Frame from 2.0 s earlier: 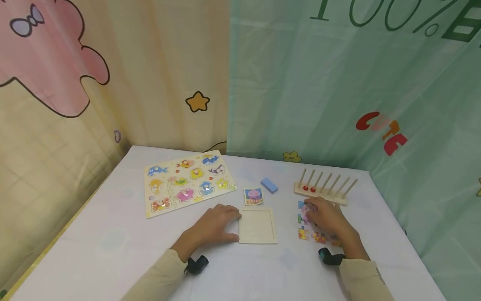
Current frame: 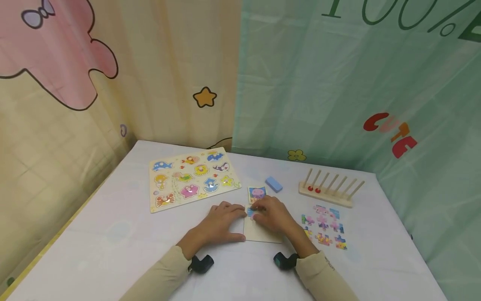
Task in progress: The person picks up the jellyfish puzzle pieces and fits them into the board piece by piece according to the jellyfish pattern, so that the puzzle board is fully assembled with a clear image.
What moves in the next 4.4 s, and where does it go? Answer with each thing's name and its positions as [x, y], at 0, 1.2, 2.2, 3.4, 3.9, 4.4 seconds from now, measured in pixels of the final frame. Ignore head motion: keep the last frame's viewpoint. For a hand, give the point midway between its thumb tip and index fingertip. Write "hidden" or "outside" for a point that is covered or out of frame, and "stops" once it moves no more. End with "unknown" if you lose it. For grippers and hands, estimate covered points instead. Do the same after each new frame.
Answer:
pink and blue jellyfish head jigsaw piece: [321, 210] hidden [322, 209] [261, 213] stops
right hand: [251, 215] [278, 207] [322, 211] [262, 215] stops

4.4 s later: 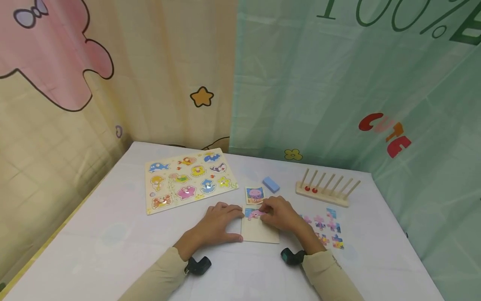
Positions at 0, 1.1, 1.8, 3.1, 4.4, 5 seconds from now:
blue top-right corner jigsaw piece: [331, 213] [331, 213] hidden [330, 210] [269, 213] [269, 213]
right hand: [259, 216] [259, 217] [316, 213] [332, 212] [270, 216] [269, 216]

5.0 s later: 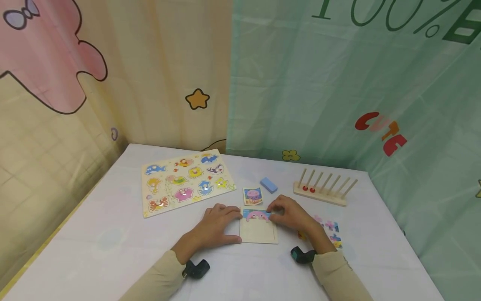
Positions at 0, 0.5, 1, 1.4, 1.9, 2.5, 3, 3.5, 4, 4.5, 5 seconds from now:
green and pink left-edge jigsaw piece: [303, 219] [303, 219] [303, 219] [303, 219] [303, 219] [304, 218] [301, 215] [266, 211] [250, 220] stops
right hand: [267, 217] [267, 218] [287, 213] [307, 223] [305, 222] [305, 221] [303, 218] [268, 213] [252, 222] stops

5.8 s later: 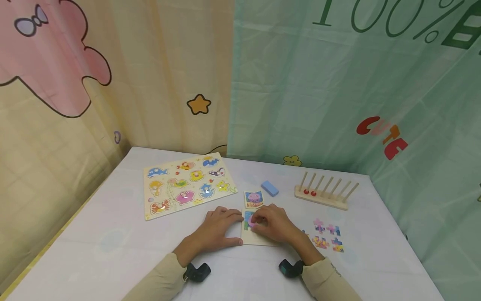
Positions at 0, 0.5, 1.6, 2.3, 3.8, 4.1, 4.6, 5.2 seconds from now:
pink jellyfish center jigsaw piece: [319, 226] hidden [322, 225] [307, 222] [259, 226] stops
right hand: [250, 227] [275, 217] [321, 228] [307, 224] [260, 228] stops

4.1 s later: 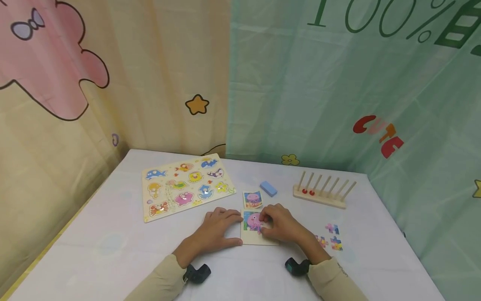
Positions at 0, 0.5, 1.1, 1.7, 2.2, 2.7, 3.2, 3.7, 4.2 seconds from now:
right hand: [260, 228] [258, 226] [257, 227] [257, 228] [298, 221] [338, 233] stops

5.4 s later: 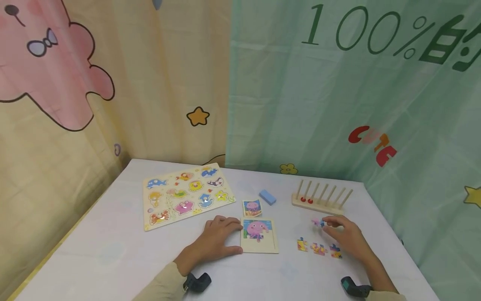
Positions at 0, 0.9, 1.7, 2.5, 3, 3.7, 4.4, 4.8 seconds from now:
pink and blue right-edge jigsaw piece: [319, 223] [268, 233] [268, 233] [267, 234] [267, 234] [267, 234] hidden hidden
yellow bottom-left corner jigsaw piece: [302, 245] [302, 245] [302, 245] [302, 245] [302, 245] [302, 245] [259, 235] [250, 242]
right hand: [322, 226] [270, 235] [270, 235] [306, 245] [304, 249] [304, 249] [261, 237] [252, 244]

